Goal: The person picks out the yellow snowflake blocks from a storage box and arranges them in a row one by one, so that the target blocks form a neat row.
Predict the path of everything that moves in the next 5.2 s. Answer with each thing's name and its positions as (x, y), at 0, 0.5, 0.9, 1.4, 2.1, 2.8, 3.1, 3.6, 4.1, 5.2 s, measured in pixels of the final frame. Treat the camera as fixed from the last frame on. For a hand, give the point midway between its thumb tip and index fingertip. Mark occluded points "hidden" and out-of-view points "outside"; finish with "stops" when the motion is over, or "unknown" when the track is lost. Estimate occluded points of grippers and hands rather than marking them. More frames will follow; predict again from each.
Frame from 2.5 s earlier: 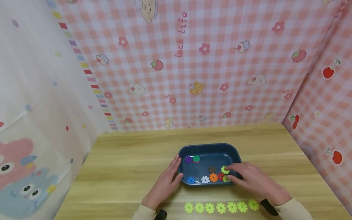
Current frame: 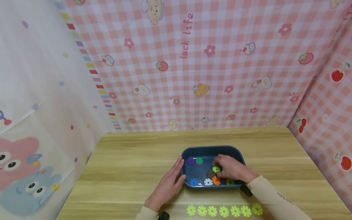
yellow snowflake block: (216, 169) (219, 165) (225, 167) (234, 170) (244, 174) (255, 182) (257, 185) (262, 191) (267, 204) (267, 210)
right hand: (212, 168) (214, 164) (220, 165) (228, 169) (238, 173) (250, 179) (252, 182) (257, 188) (260, 200) (251, 185)

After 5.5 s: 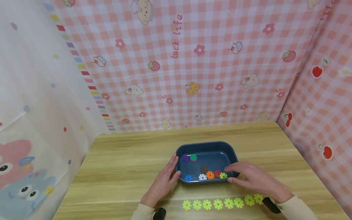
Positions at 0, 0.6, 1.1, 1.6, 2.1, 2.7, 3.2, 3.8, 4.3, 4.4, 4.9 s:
yellow snowflake block: (223, 176) hidden hidden (206, 168) (206, 170) (206, 170) (206, 170) (215, 168) (228, 170) (231, 171) (243, 175)
right hand: (223, 173) (216, 178) (210, 175) (204, 172) (203, 168) (202, 169) (202, 168) (211, 166) (223, 169) (226, 170) (238, 173)

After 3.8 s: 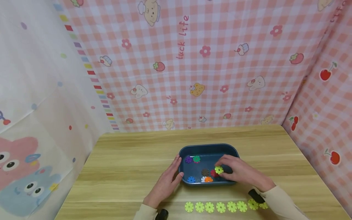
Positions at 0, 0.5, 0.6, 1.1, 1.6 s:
yellow snowflake block: (219, 170) (232, 173) (235, 173) (247, 178) (257, 183)
right hand: (215, 168) (227, 171) (229, 172) (242, 176) (252, 181)

